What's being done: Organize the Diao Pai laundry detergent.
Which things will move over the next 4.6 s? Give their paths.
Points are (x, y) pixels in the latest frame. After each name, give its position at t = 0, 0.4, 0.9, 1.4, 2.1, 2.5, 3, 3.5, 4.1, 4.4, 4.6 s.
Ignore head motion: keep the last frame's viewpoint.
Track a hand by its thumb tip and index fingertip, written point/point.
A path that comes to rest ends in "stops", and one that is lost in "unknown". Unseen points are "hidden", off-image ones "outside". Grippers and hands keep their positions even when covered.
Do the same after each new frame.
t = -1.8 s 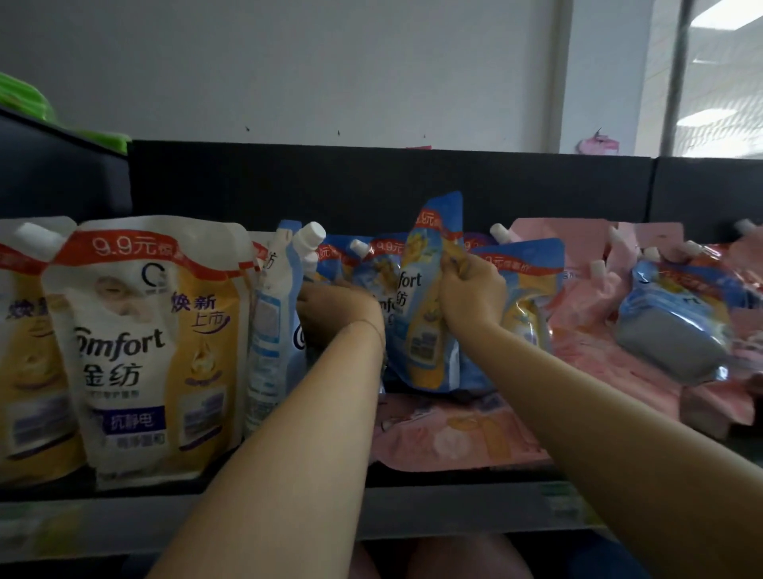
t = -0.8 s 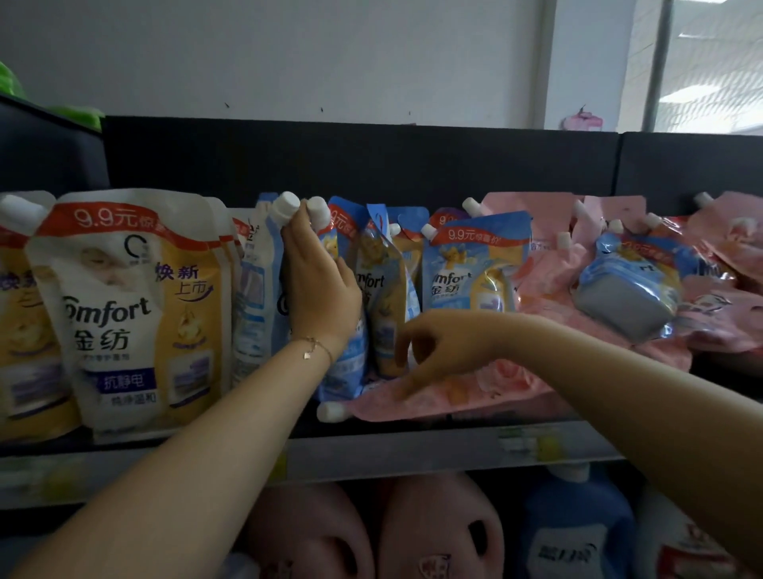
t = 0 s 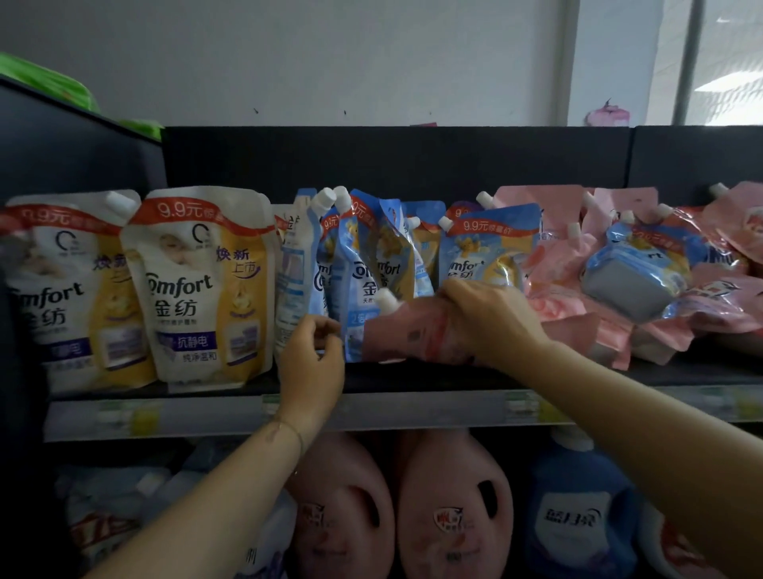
pink Diao Pai pouch: (459, 332) (458, 276) (418, 272) (417, 272) (412, 278) stops
blue Comfort pouch: (489, 257) (489, 257) (489, 257) (489, 257) (489, 257) (515, 268) (502, 269) (507, 260) (528, 261) stops
pink Diao Pai pouch: (566, 286) (566, 286) (566, 286) (566, 286) (566, 286) (566, 286) (566, 286) (566, 286) (562, 309) (553, 312) (549, 314)
blue Comfort pouch: (638, 272) (638, 272) (638, 272) (638, 272) (638, 272) (638, 272) (638, 272) (638, 272) (648, 263) (653, 260) (664, 259)
left hand: (332, 332)/(342, 328) (426, 307)/(369, 302) (418, 312)/(357, 270) (424, 343)/(426, 328) (518, 349)/(503, 328) (544, 318)/(529, 284) (519, 338)/(508, 302) (518, 314)/(500, 283) (571, 287)/(555, 273) (563, 273)/(531, 260) (556, 267)/(524, 268)
right hand: (444, 314)/(446, 307) (495, 194)/(489, 201) (501, 225)/(488, 235) (480, 305)/(489, 313) (532, 324)/(535, 330) (546, 276)/(553, 284) (535, 246)/(534, 261) (493, 235)/(499, 257) (639, 324)/(599, 279) (640, 335)/(612, 309) (636, 297)/(607, 280)

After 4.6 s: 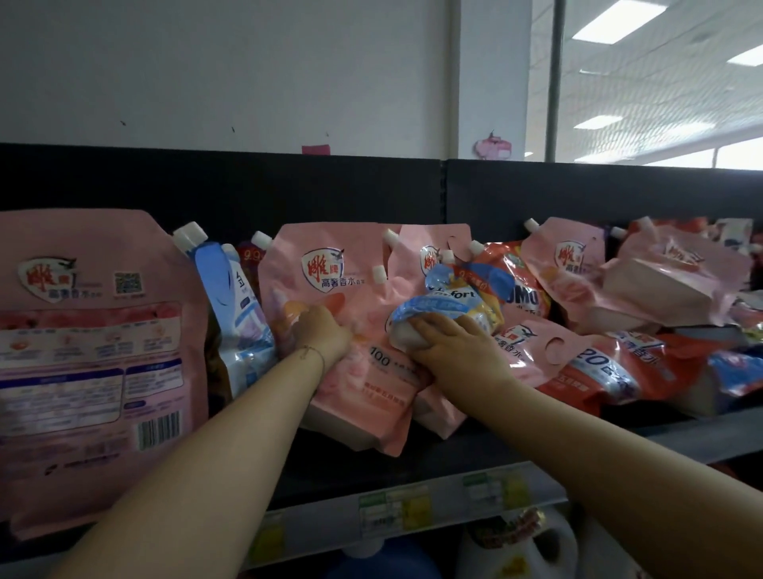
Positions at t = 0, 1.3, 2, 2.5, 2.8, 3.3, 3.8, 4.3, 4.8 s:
pink Diao Pai pouch: (364, 368) (326, 345) (297, 364) stops
blue Comfort pouch: (447, 310) (463, 327) (463, 319) (454, 322) (431, 270) (353, 346) (355, 358) stops
pink Diao Pai pouch: (525, 350) (525, 350) (525, 350) (525, 350) (525, 350) (525, 350) (525, 350) (502, 363) (490, 358)
left hand: (354, 317)/(328, 317) (325, 299)/(334, 267) (441, 312)/(393, 316) (438, 325)/(428, 333) (446, 352)/(420, 326) (407, 451)/(322, 374) (390, 501)/(387, 446) (485, 438)/(468, 391) (480, 402)/(449, 369)
right hand: (420, 355)/(398, 334) (361, 427)/(359, 412) (499, 312)/(496, 316) (459, 308)/(466, 318) (452, 283)/(453, 269) (378, 362)/(382, 337) (408, 409)/(415, 410) (493, 393)/(490, 381) (522, 344)/(511, 340)

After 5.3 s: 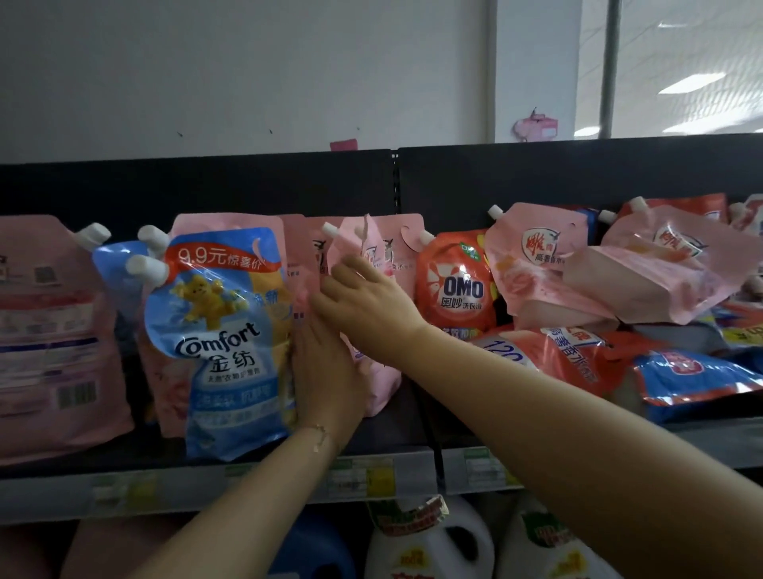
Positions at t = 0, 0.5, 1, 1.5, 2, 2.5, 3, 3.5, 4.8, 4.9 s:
red Diao Pai pouch: (548, 358) (548, 358) (537, 366) (508, 352) (428, 320) (419, 316) (434, 309) (448, 307) (456, 307) (456, 307)
pink Diao Pai pouch: (542, 265) (542, 265) (542, 265) (542, 265) (542, 265) (542, 265) (543, 298) (534, 300) (526, 289) (531, 300)
left hand: (364, 350)/(326, 320) (435, 361)/(420, 339) (525, 416)/(521, 345) (501, 398)/(486, 333) (446, 342)/(410, 317) (425, 352)/(387, 303) (440, 389)/(437, 379) (499, 310)/(485, 314) (481, 318)/(489, 326) (484, 334)/(494, 341)
right hand: (339, 300)/(331, 304) (418, 348)/(406, 322) (580, 326)/(630, 325) (574, 292)/(561, 295) (418, 189)/(420, 208) (452, 251)/(454, 303) (492, 347)/(506, 358) (598, 310)/(611, 323) (530, 374)/(512, 311) (519, 383)/(502, 342)

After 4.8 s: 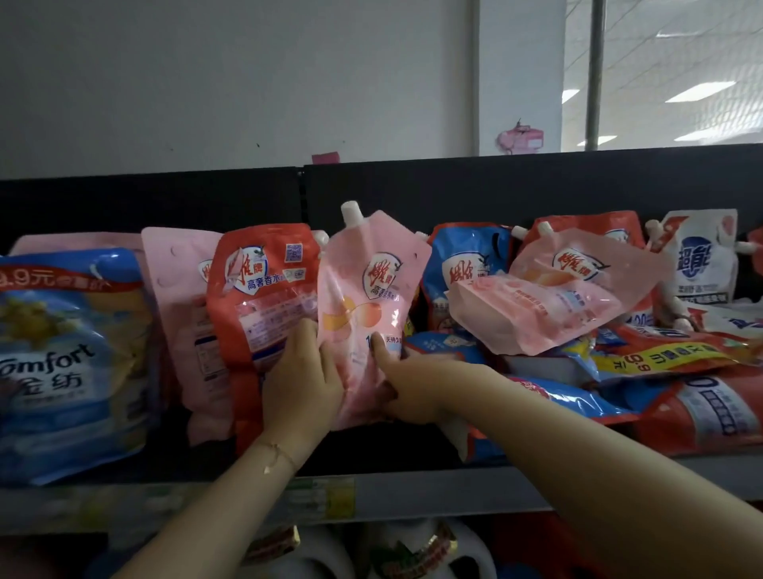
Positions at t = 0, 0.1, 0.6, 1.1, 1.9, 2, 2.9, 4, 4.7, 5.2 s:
pink Diao Pai pouch: (367, 313) (358, 326) (337, 332) (348, 337) stops
blue Diao Pai pouch with red border: (554, 406) (554, 406) (554, 406) (538, 412) (513, 376) (501, 372) (459, 322) (435, 317) (409, 329) (403, 323)
pink Diao Pai pouch: (554, 295) (554, 295) (554, 295) (554, 295) (554, 295) (554, 295) (554, 295) (554, 295) (554, 295) (521, 334)
left hand: (323, 342)/(323, 351) (322, 358)/(319, 367) (320, 387)/(304, 372) (502, 391)/(480, 381) (533, 425)/(518, 347) (503, 426)/(488, 350) (403, 314)/(399, 341) (466, 382)/(360, 308) (462, 357)/(361, 308) (507, 380)/(516, 349)
right hand: (380, 400)/(379, 333) (356, 410)/(360, 365) (347, 431)/(330, 415) (504, 352)/(499, 343) (599, 398)/(600, 403) (586, 378)/(577, 380) (431, 308)/(410, 278) (381, 307)/(346, 287) (458, 356)/(452, 341) (552, 331)/(555, 332)

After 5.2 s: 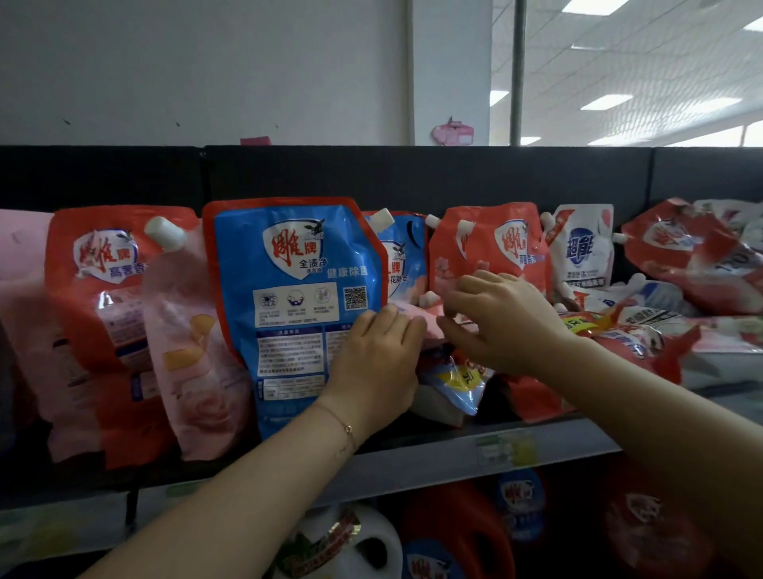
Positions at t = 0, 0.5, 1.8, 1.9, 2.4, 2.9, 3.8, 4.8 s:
pink Diao Pai pouch: (427, 320) (450, 287) (430, 252) (433, 252) (419, 288) (422, 247) (405, 248) (380, 200)
red and yellow OMO pouch: (455, 376) (455, 376) (448, 354) (447, 353) (451, 324) (444, 293) (440, 271) (417, 225)
left hand: (404, 365)/(412, 334) (442, 275)/(436, 289) (433, 233)/(423, 248) (435, 236)/(425, 251) (471, 276)/(461, 279) (435, 243)/(434, 254) (420, 219)/(416, 235) (394, 170)/(391, 190)
right hand: (438, 315)/(446, 316) (465, 271)/(462, 260) (472, 315)/(515, 297) (478, 317)/(511, 310) (466, 242)/(466, 239) (425, 197)/(438, 179) (470, 303)/(464, 305) (398, 349)/(404, 336)

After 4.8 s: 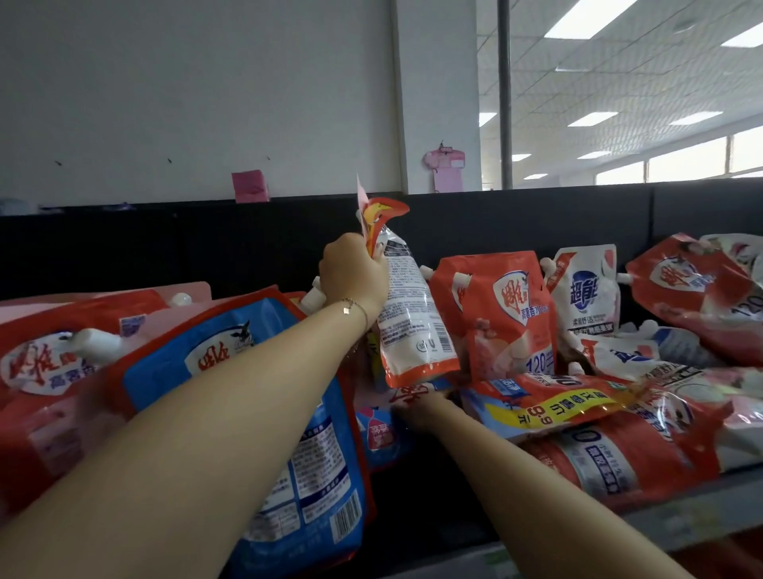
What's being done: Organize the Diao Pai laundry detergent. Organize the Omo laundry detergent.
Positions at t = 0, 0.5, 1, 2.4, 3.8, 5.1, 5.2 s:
blue Diao Pai pouch with red border: (256, 436) (256, 436) (256, 436) (256, 436) (237, 442) (251, 437) (251, 437)
pink Diao Pai pouch: (365, 269) (353, 275) (350, 272) (355, 304) (345, 357) stops
red and yellow OMO pouch: (405, 304) (392, 322) (393, 320) (387, 346) (389, 386) (400, 405) (400, 405)
blue Diao Pai pouch with red border: (393, 424) (389, 425) (399, 418) (437, 351) (444, 359) stops
red and yellow OMO pouch: (548, 404) (548, 404) (548, 404) (548, 404) (548, 404) (588, 420) (593, 412)
left hand: (379, 236)/(377, 257) (363, 255)/(358, 275) (361, 257)/(356, 273) (359, 288)/(361, 309) (363, 485)/(345, 463) (564, 447)/(555, 413) (586, 426)/(571, 387)
right hand: (394, 417)/(400, 398) (399, 411)/(408, 411) (408, 420)/(437, 407) (445, 345)/(452, 313) (399, 477)/(403, 434) (595, 454)/(600, 439) (624, 447)/(608, 421)

